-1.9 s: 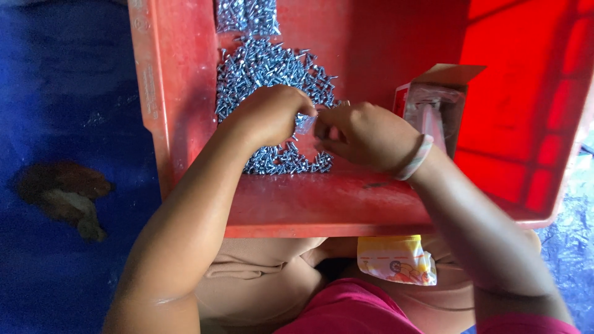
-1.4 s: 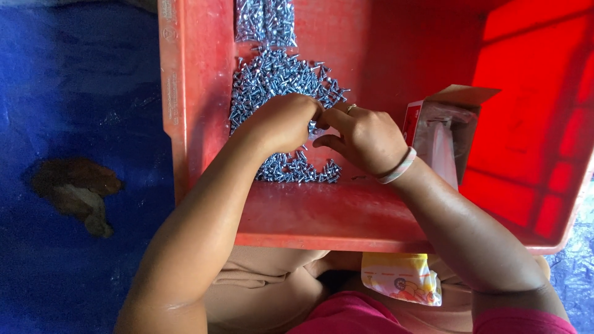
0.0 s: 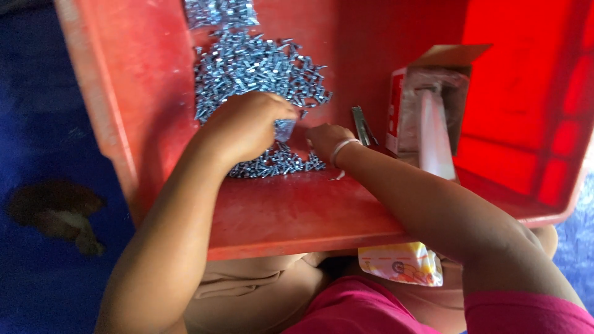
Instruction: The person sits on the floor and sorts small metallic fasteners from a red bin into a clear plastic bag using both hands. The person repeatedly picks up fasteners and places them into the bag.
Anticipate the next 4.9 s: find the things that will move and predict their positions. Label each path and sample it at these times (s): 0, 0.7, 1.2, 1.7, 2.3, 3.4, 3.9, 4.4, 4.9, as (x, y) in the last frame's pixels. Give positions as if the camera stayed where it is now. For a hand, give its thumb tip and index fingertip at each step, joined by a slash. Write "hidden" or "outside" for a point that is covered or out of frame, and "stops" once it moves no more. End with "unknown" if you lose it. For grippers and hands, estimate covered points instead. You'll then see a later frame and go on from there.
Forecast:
small clear plastic bag: (284, 129) (290, 133) (293, 134) (299, 129) (295, 130) (292, 134) stops
left hand: (259, 123)/(294, 117) (280, 130)/(306, 118) (281, 130)/(310, 122) (277, 125)/(306, 116) (277, 127)/(305, 116) (276, 131)/(301, 120) (272, 132)/(298, 119) (273, 132)/(299, 121) (272, 135)/(298, 128)
right hand: (313, 145)/(312, 145) (315, 138)/(309, 133) (309, 139)/(305, 138) (325, 158)/(324, 158) (322, 166)/(321, 168) (316, 172)/(314, 175) (319, 161)/(316, 164) (311, 170)/(311, 166) (315, 171)/(307, 172)

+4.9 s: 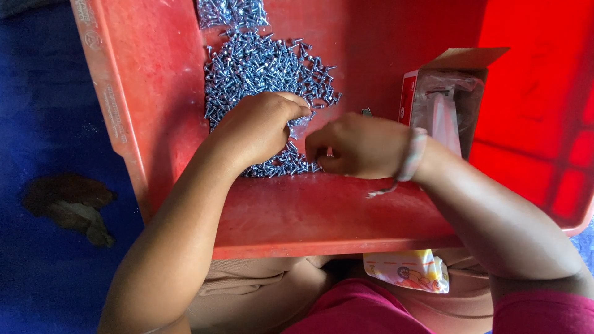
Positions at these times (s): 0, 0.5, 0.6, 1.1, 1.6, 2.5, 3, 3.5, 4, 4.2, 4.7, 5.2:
small clear plastic bag: (298, 123) (294, 132) (294, 132) (295, 127) (294, 123) (284, 125) (289, 124) (290, 118) (290, 118) (290, 118) (291, 120) (284, 122)
left hand: (278, 124)/(303, 117) (278, 132)/(299, 139) (279, 130)/(298, 136) (277, 123)/(300, 113) (271, 121)/(295, 109) (282, 125)/(303, 119) (275, 127)/(299, 110) (268, 115)/(294, 102) (270, 117)/(296, 103) (270, 116)/(296, 104) (269, 118)/(296, 105) (274, 123)/(297, 112)
right hand: (320, 160)/(312, 162) (303, 127)/(303, 130) (304, 128)/(300, 132) (302, 164)/(298, 159) (311, 158)/(290, 156) (300, 147)/(297, 125) (298, 134)/(305, 121) (312, 158)/(299, 156) (308, 155)/(297, 158) (306, 158)/(299, 159) (303, 158)/(299, 154) (293, 129)/(294, 122)

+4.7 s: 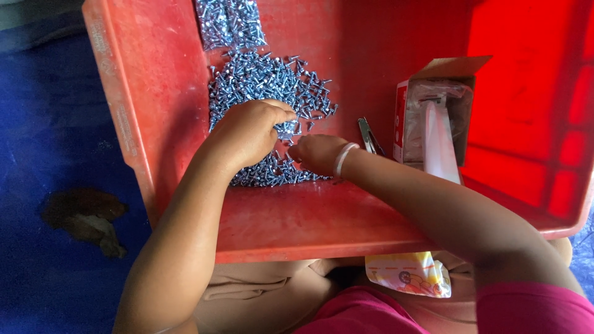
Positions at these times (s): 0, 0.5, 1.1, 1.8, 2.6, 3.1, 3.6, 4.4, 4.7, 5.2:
left hand: (266, 127)/(292, 115) (271, 132)/(292, 121) (262, 127)/(287, 117) (265, 125)/(289, 112) (265, 130)/(289, 116) (273, 134)/(291, 123) (263, 132)/(283, 124) (261, 124)/(283, 114) stops
right hand: (303, 165)/(299, 161) (288, 137)/(289, 131) (301, 166)/(298, 168) (312, 166)/(298, 169) (299, 165)/(297, 161) (294, 138)/(291, 131) (282, 134)/(284, 130) (315, 128)/(312, 128) (295, 111)/(292, 102) (285, 124)/(283, 119)

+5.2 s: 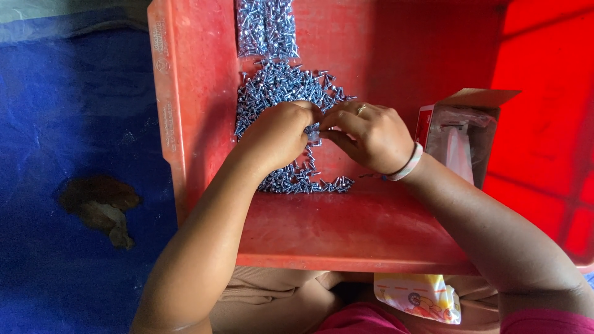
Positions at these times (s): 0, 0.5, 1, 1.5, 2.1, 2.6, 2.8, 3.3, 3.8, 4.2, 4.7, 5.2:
left hand: (300, 131)/(318, 125) (297, 130)/(314, 123) (292, 127)/(310, 113) (297, 128)/(312, 119) (307, 134)/(321, 127) (304, 125)/(314, 129) (299, 131)/(313, 131) (292, 130)/(308, 130) (292, 128)/(310, 117) (297, 128)/(318, 122) (291, 133)/(311, 125) (295, 139)/(312, 127)
right hand: (323, 131)/(322, 127) (317, 127)/(324, 122) (342, 146)/(333, 141) (331, 131)/(326, 127) (317, 136)/(326, 116) (329, 134)/(328, 115) (333, 133)/(330, 120) (329, 114)/(326, 103) (325, 150)/(324, 143) (325, 144)/(326, 146) (340, 151)/(335, 147) (319, 131)/(314, 125)

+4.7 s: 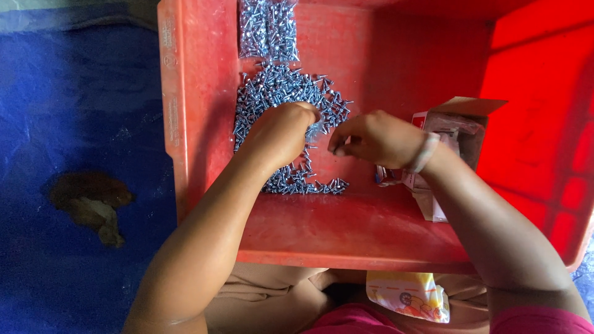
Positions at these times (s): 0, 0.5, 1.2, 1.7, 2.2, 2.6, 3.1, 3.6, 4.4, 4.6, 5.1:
small clear plastic bag: (314, 131) (311, 137) (312, 137) (313, 139) (310, 141) stops
left hand: (291, 133)/(311, 127) (294, 139)/(311, 128) (292, 136)/(308, 131) (291, 136)/(311, 126) (288, 136)/(310, 131) (288, 141)/(310, 135) (290, 141)/(308, 134) (294, 145)/(306, 127) (287, 143)/(306, 129) stops
right hand: (337, 152)/(332, 149) (317, 132)/(313, 126) (329, 138)/(329, 131) (334, 139)/(332, 139) (333, 129)/(329, 119) (337, 117)/(333, 107) (332, 114)/(330, 100) (313, 146)/(313, 134) (325, 140)/(327, 137) (326, 139)/(327, 135) (322, 121)/(343, 90)

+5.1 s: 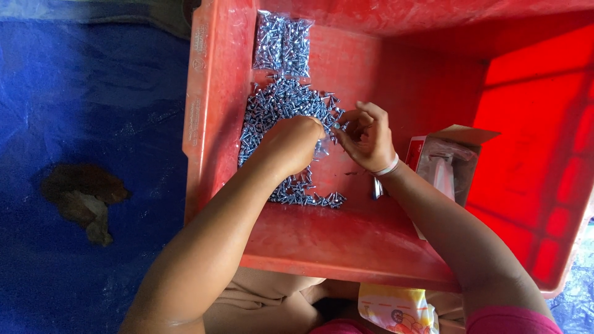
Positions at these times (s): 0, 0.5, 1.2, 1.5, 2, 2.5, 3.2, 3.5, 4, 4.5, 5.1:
left hand: (303, 147)/(317, 142) (305, 148)/(315, 139) (308, 146)/(320, 133) (311, 147)/(320, 134) (304, 143)/(315, 138) (315, 142)/(321, 134) (316, 146)/(322, 130) (310, 147)/(319, 139) stops
right hand: (335, 131)/(358, 103) (329, 142)/(332, 140) (330, 141)/(333, 136) (331, 151)/(333, 153) (342, 100)/(342, 103) (317, 145)/(317, 140) (339, 150)/(341, 148) (340, 131)/(339, 125) (326, 160)/(324, 150) (323, 156)/(321, 147) (318, 180)/(315, 177)

